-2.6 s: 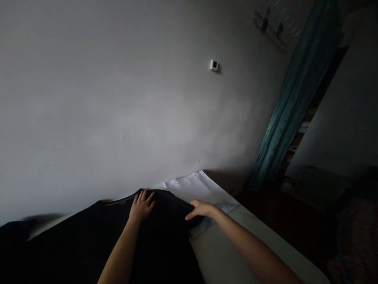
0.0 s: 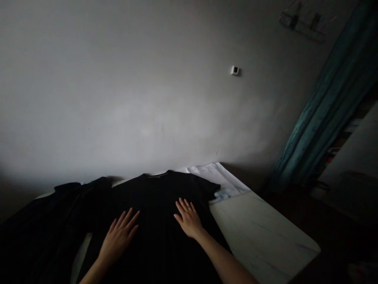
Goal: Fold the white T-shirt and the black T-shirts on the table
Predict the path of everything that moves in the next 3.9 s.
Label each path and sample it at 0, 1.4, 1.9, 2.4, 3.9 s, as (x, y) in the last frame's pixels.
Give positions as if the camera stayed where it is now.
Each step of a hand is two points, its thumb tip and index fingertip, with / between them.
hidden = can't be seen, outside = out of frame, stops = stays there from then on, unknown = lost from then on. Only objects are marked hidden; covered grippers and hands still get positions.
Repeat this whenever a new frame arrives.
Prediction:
right hand: (174, 214)/(176, 202) (233, 247)/(234, 249) (181, 250)/(178, 231) (178, 227)/(182, 211) (157, 193)/(161, 187)

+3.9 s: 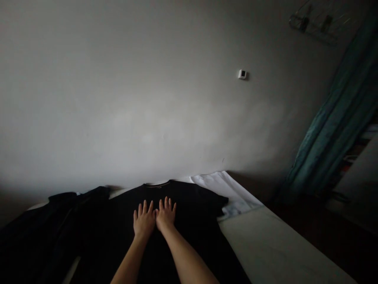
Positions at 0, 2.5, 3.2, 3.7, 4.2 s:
black T-shirt: (157, 235) (158, 247) (161, 223) (162, 223) (163, 237)
left hand: (151, 211)/(150, 201) (106, 219)/(106, 215) (131, 191)/(129, 193) (131, 189)/(131, 189) (151, 213)/(154, 206)
right hand: (158, 206)/(162, 198) (215, 193)/(216, 191) (191, 184)/(193, 182) unknown

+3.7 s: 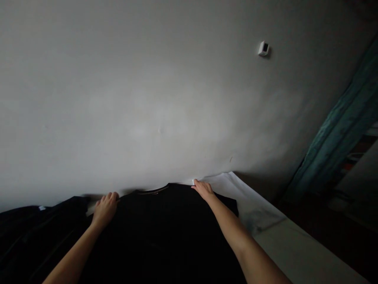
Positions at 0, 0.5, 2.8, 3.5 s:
black T-shirt: (158, 240) (160, 261) stops
left hand: (117, 199)/(118, 199) (143, 235)/(148, 222) unknown

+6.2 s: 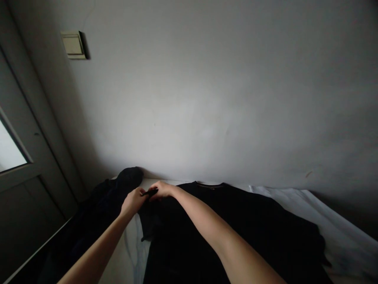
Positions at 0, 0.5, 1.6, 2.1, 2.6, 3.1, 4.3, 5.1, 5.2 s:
black T-shirt: (216, 238) (222, 248) (230, 231) (229, 230) (228, 231) (228, 232) (230, 239) (234, 241) (234, 241)
left hand: (150, 194)/(146, 196) (162, 229)/(151, 214) (181, 190)/(181, 190) (183, 189)/(182, 189) (184, 185)/(183, 187) (181, 186)/(181, 187) (181, 185)/(185, 186) stops
right hand: (151, 203)/(147, 197) (162, 200)/(159, 199) (212, 210)/(210, 211) (213, 212)/(212, 213) (212, 207)/(210, 211) (212, 206)/(210, 210) (211, 216)/(212, 205) (228, 212)/(219, 207) (228, 212)/(218, 207)

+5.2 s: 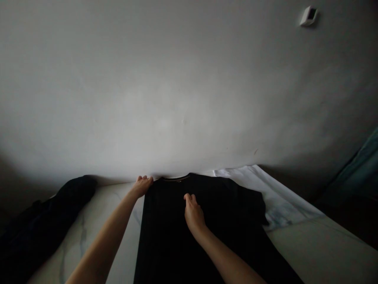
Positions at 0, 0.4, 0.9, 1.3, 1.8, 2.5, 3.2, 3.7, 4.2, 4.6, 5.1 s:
black T-shirt: (200, 229) (200, 227) (199, 226) (200, 236) (200, 249) (204, 250) (207, 253) (205, 248) (203, 236) (202, 232) (201, 233)
left hand: (149, 183)/(152, 185) (151, 184)/(152, 185) (150, 186)/(152, 185) (151, 192)/(152, 187) outside outside outside outside (149, 262)/(159, 251) (149, 187)/(152, 184) (150, 185)/(151, 183)
right hand: (191, 204)/(183, 201) (185, 200)/(181, 198) (148, 207)/(153, 194) (177, 216)/(176, 200) (155, 262)/(154, 265) (163, 256)/(158, 258) (166, 246)/(163, 251) (152, 260)/(152, 240) (181, 206)/(181, 200) (189, 207)/(191, 203) (192, 203)/(192, 200)

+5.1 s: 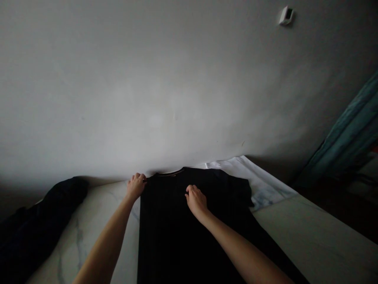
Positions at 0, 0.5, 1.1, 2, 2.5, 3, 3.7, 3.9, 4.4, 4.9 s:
black T-shirt: (196, 222) (199, 234) (199, 234) (209, 251) (215, 258) (222, 277) (202, 234) (202, 234) (190, 207) (192, 204)
left hand: (144, 182)/(145, 179) (154, 198)/(157, 189) (165, 259)/(166, 231) unknown
right hand: (187, 195)/(186, 192) (141, 267)/(142, 230) outside outside outside outside outside outside/(138, 267) (238, 177)/(237, 172) (234, 176)/(234, 173)

